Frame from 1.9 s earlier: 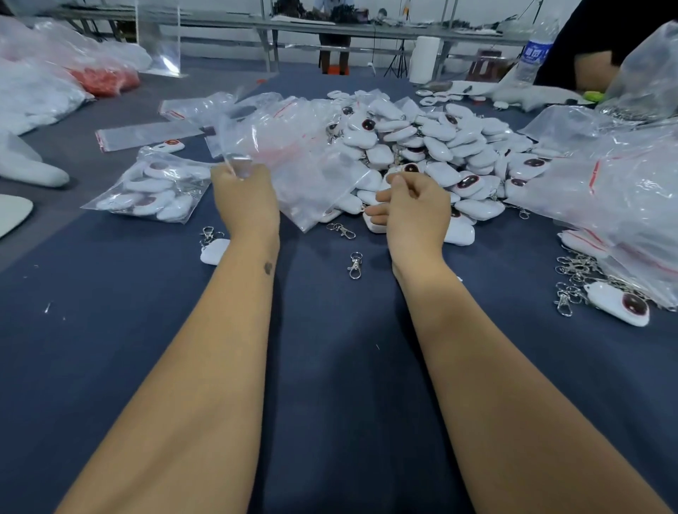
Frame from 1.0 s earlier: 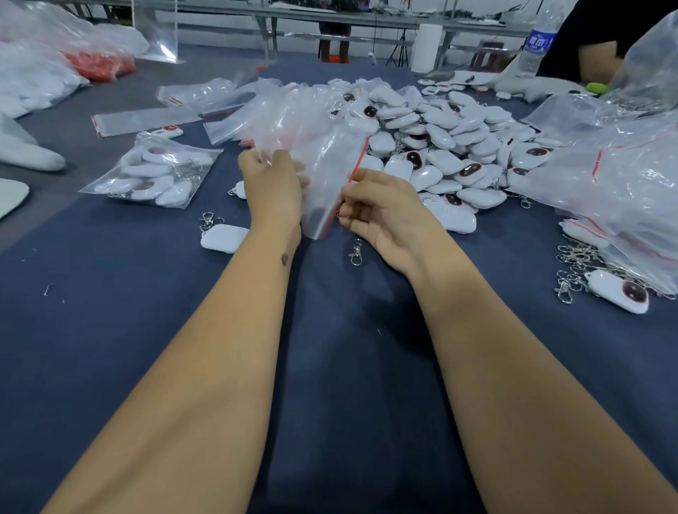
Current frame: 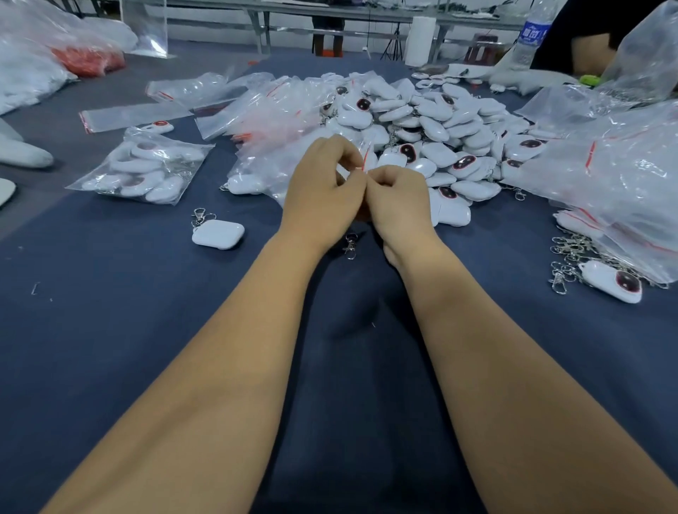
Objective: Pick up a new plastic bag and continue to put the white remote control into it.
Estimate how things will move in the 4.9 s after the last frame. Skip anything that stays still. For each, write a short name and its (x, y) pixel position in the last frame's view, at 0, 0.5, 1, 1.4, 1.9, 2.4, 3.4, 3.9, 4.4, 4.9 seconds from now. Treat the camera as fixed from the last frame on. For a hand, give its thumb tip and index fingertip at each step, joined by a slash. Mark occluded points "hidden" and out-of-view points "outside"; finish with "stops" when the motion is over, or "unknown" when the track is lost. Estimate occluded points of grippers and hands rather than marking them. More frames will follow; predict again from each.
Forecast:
clear zip bag with red seal: (288, 167) (334, 160) (332, 140) (325, 163) (328, 159) (277, 164) stops
white keychain remote control: (369, 201) (369, 201) (369, 201) (367, 198) (369, 169) (347, 180) stops
left hand: (356, 178)/(366, 170) (306, 148)/(319, 153) (279, 152)/(297, 129) (288, 155)/(276, 147) (293, 160)/(299, 129) (321, 188)/(344, 173) (348, 175)/(348, 178) (340, 181)/(344, 191) (338, 178)/(343, 184) (340, 178)/(349, 184)
right hand: (358, 183)/(354, 193) (364, 169)/(369, 186) (358, 172)/(356, 170) (375, 205)/(362, 185) (380, 160)/(368, 147) (349, 190)/(351, 159) (342, 199)/(345, 172) (349, 190)/(347, 169) (348, 183)/(344, 171) (350, 183)/(344, 170)

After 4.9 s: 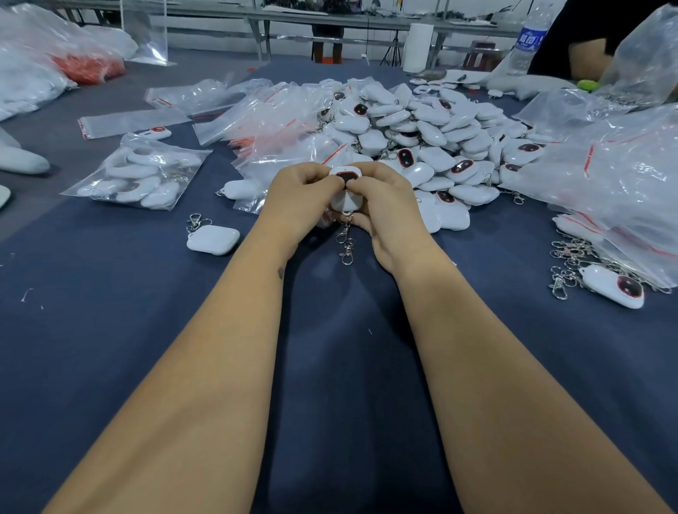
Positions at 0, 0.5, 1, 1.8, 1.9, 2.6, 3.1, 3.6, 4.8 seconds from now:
clear zip bag with red seal: (273, 164) (264, 173) (264, 173) (313, 161) (310, 158) (226, 129) (248, 133) (214, 131) (264, 177)
white keychain remote control: (345, 188) (361, 168) (344, 165) (321, 180) (319, 182) hidden hidden hidden (262, 206)
white keychain remote control: (213, 240) (213, 240) (213, 240) (213, 240) (213, 240) (235, 240) (251, 240) (287, 197) (353, 179)
left hand: (337, 183)/(346, 189) (312, 175)/(317, 151) (314, 164)/(319, 161) (295, 145)/(303, 142) (285, 138)/(290, 138) (198, 124)/(207, 128) (235, 130)/(243, 120) (183, 127)/(195, 127) (343, 166)/(337, 182)
right hand: (347, 188)/(341, 174) (359, 175)/(362, 158) (341, 170)/(356, 160) (333, 177)/(331, 146) (328, 186)/(324, 146) (261, 243)/(232, 222) (235, 256)/(251, 238) (287, 226)/(278, 182) (366, 172)/(373, 148)

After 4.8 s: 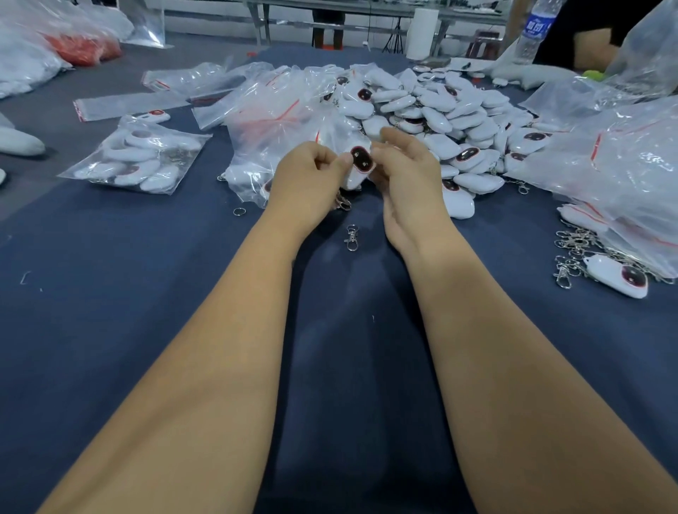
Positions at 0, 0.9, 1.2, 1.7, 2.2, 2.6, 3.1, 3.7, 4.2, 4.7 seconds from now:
clear zip bag with red seal: (267, 161) (264, 167) (264, 167) (263, 165) (264, 166) (261, 167) (256, 183) (252, 183) (270, 184) (294, 162)
white keychain remote control: (357, 165) (352, 161) (351, 168) (351, 170) (352, 171) (356, 173) (352, 140) hidden hidden hidden
left hand: (347, 151)/(341, 167) (346, 158)/(345, 173) (341, 161)/(343, 174) (333, 160)/(334, 173) (346, 158)/(344, 171) (333, 155)/(341, 158) (314, 147)/(332, 142) (331, 136)/(349, 125) (344, 165)/(350, 167) (293, 124)/(301, 121)
right hand: (370, 158)/(378, 133) (346, 182)/(348, 151) (348, 169)/(342, 150) (352, 164)/(346, 152) (352, 170)/(343, 157) (353, 168)/(345, 159) (345, 150)/(359, 139) (332, 164)/(323, 160) (351, 174)/(343, 163) (386, 193)/(386, 162)

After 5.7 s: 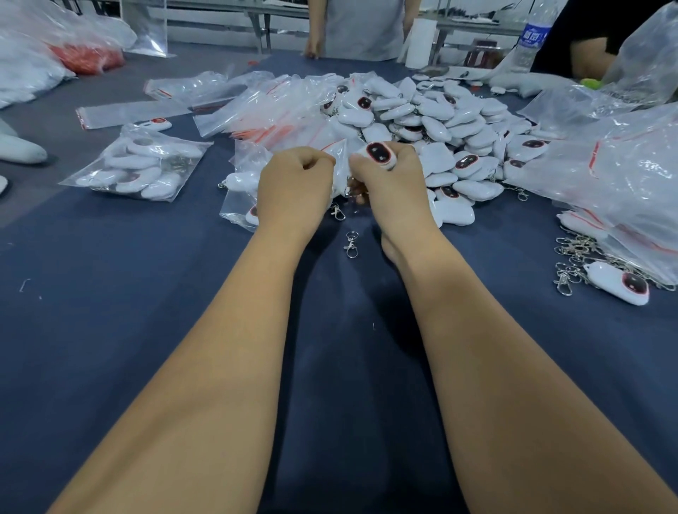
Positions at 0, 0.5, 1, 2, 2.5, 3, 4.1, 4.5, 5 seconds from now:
clear zip bag with red seal: (252, 182) (253, 183) (251, 183) (255, 184) (255, 185) (252, 192) (247, 200) stops
white keychain remote control: (254, 215) (257, 215) (256, 215) (257, 214) (257, 215) hidden (236, 226) stops
white keychain remote control: (376, 157) (348, 161) (352, 167) (351, 179) (357, 177) (356, 155) hidden hidden hidden
white keychain remote control: (434, 210) (434, 210) (434, 210) (434, 210) (434, 210) (434, 210) (432, 202) (397, 163) (369, 177)
left hand: (322, 165)/(342, 168) (336, 153)/(349, 162) (339, 160)/(347, 176) (340, 169)/(347, 182) (340, 162)/(348, 162) (320, 158)/(332, 151) (347, 131)/(368, 134) (336, 168)/(342, 167) (355, 178)/(356, 166)
right hand: (350, 159)/(365, 151) (339, 178)/(342, 189) (343, 188)/(341, 189) (352, 174)/(342, 165) (356, 165)/(355, 165) (357, 161)/(364, 156) (398, 192)/(393, 183) (397, 177)/(393, 152) (373, 171)/(375, 147)

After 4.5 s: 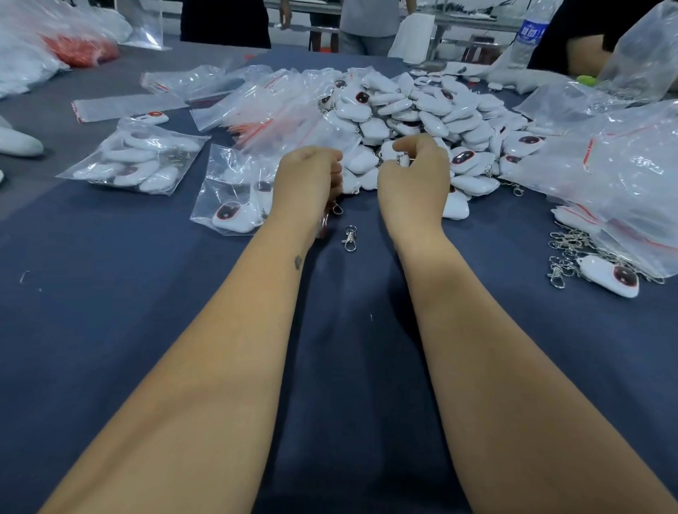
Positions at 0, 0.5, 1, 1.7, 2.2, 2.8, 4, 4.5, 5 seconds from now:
white keychain remote control: (395, 157) (367, 171) (342, 173) (351, 172) (350, 170) (352, 171) (359, 168) (363, 154) (361, 148)
left hand: (334, 162)/(340, 161) (353, 172)/(354, 160) (341, 158)/(335, 141) (347, 168)/(359, 161) (351, 168)/(363, 160) (347, 168)/(363, 156) (350, 163)/(365, 155) (336, 143)/(349, 125) (332, 182)/(311, 182)
right hand: (395, 171)/(391, 146) (371, 165)/(373, 141) (347, 179)/(342, 164) (345, 191)/(338, 171) (346, 189)/(338, 167) (350, 165)/(346, 165) (361, 167)/(349, 163) (360, 150)/(362, 150) (362, 157)/(358, 137)

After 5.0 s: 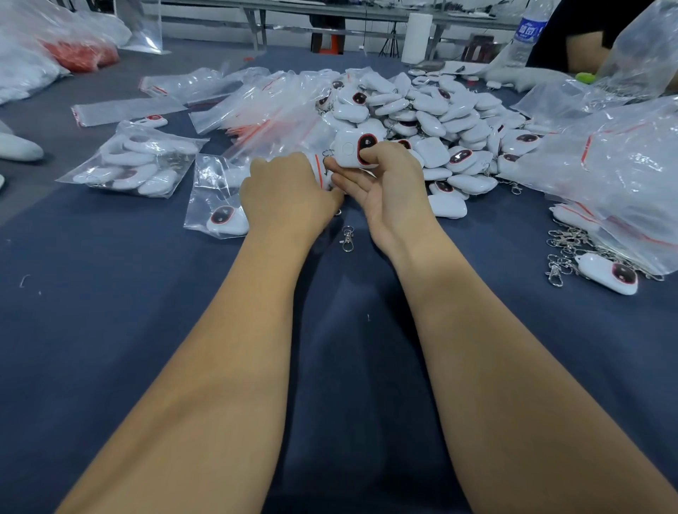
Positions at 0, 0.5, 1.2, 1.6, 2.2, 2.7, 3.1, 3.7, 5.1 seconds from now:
clear zip bag with red seal: (238, 194) (241, 191) (254, 189) (260, 188) (258, 189) (253, 191) (249, 192) (242, 189) (250, 194)
white keychain remote control: (228, 220) (234, 219) (241, 216) (241, 216) (241, 215) (241, 215) (242, 209) (227, 209) (239, 215)
white keychain remote control: (356, 148) (362, 143) (369, 165) (368, 178) (353, 127) (330, 169) hidden hidden hidden
white keychain remote control: hidden hidden hidden hidden hidden (410, 194) (410, 194) (393, 178) (348, 163)
left hand: (329, 183)/(308, 183) (297, 164)/(296, 142) (335, 170)/(323, 141) (308, 156)/(321, 136) (308, 163)/(306, 160) (317, 147)/(325, 145) (327, 139)/(335, 144) (296, 159)/(289, 126) (328, 167)/(328, 187)
right hand: (358, 158)/(353, 138) (363, 150)/(367, 146) (346, 162)/(358, 162) (363, 171)/(362, 171) (353, 127)/(362, 110) (325, 170)/(327, 165) (325, 192)/(307, 196) (387, 184)/(383, 176) (343, 185)/(344, 186)

